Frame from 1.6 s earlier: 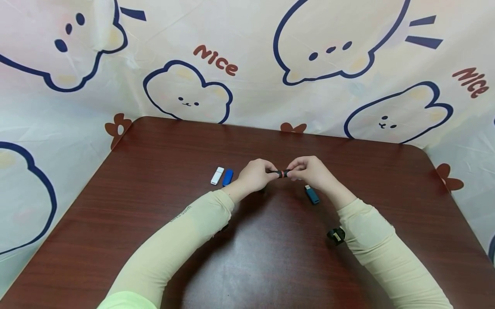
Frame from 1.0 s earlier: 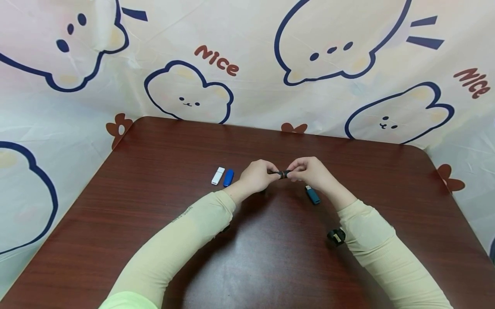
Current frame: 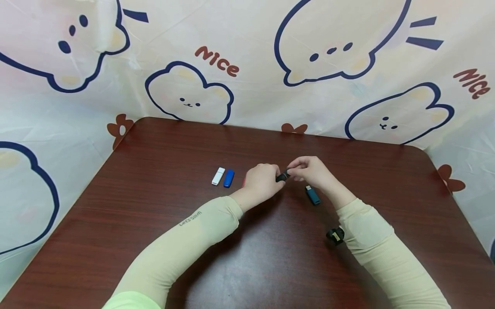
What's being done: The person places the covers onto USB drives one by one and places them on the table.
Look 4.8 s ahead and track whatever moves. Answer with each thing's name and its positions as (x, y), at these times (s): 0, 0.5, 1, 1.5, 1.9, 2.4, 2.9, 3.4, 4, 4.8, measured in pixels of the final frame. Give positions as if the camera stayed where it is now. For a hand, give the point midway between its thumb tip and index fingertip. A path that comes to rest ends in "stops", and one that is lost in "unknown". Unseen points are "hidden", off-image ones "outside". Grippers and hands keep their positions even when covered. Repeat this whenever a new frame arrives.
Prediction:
black rounded USB drive: (281, 178) (286, 181) hidden hidden hidden (282, 190) stops
teal USB drive: (313, 197) (313, 197) (313, 197) (313, 197) (313, 197) (313, 197) (313, 197) (313, 197) (310, 189) (304, 179)
teal USB cap: hidden (302, 175) (302, 175) (302, 175) (302, 175) (302, 176) (309, 172) (316, 167) (324, 166) (324, 164)
left hand: (276, 181) (279, 178) (282, 185) (281, 185) (280, 186) (266, 190) (269, 192) (295, 199) (309, 196) (298, 184)
right hand: (284, 170) (293, 166) (298, 166) (301, 167) (300, 169) (297, 173) (298, 176) (311, 167) (318, 166) (317, 165)

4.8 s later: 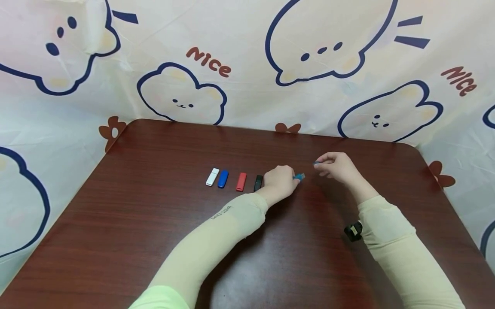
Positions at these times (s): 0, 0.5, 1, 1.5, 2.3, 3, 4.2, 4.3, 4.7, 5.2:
teal USB drive: (298, 178) (288, 174) (286, 173) (287, 176) (287, 176) (287, 177) (285, 181) (284, 181) (286, 180) (290, 183)
teal USB cap: (316, 163) (307, 167) (301, 171) (296, 173) (294, 176) (294, 177) (290, 181) (290, 181) (291, 180) (293, 174)
left hand: (292, 183) (282, 178) (280, 177) (281, 178) (280, 178) (280, 178) (279, 183) (278, 182) (279, 181) (284, 184)
right hand: (310, 164) (303, 166) (298, 168) (293, 172) (290, 174) (290, 175) (286, 180) (286, 179) (287, 177) (288, 169)

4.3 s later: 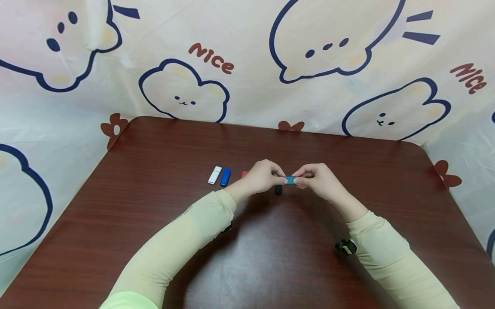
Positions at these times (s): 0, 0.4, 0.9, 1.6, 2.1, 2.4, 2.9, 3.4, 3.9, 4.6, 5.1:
teal USB drive: (288, 180) (289, 179) (294, 182) (295, 183) (297, 183) (300, 183) (301, 187) stops
left hand: (282, 182) (283, 181) (287, 183) (289, 183) (277, 177) (270, 173) (269, 174) (268, 174) (266, 174) stops
right hand: (289, 179) (291, 176) (292, 168) (288, 169) (290, 170) (292, 171) (294, 176) stops

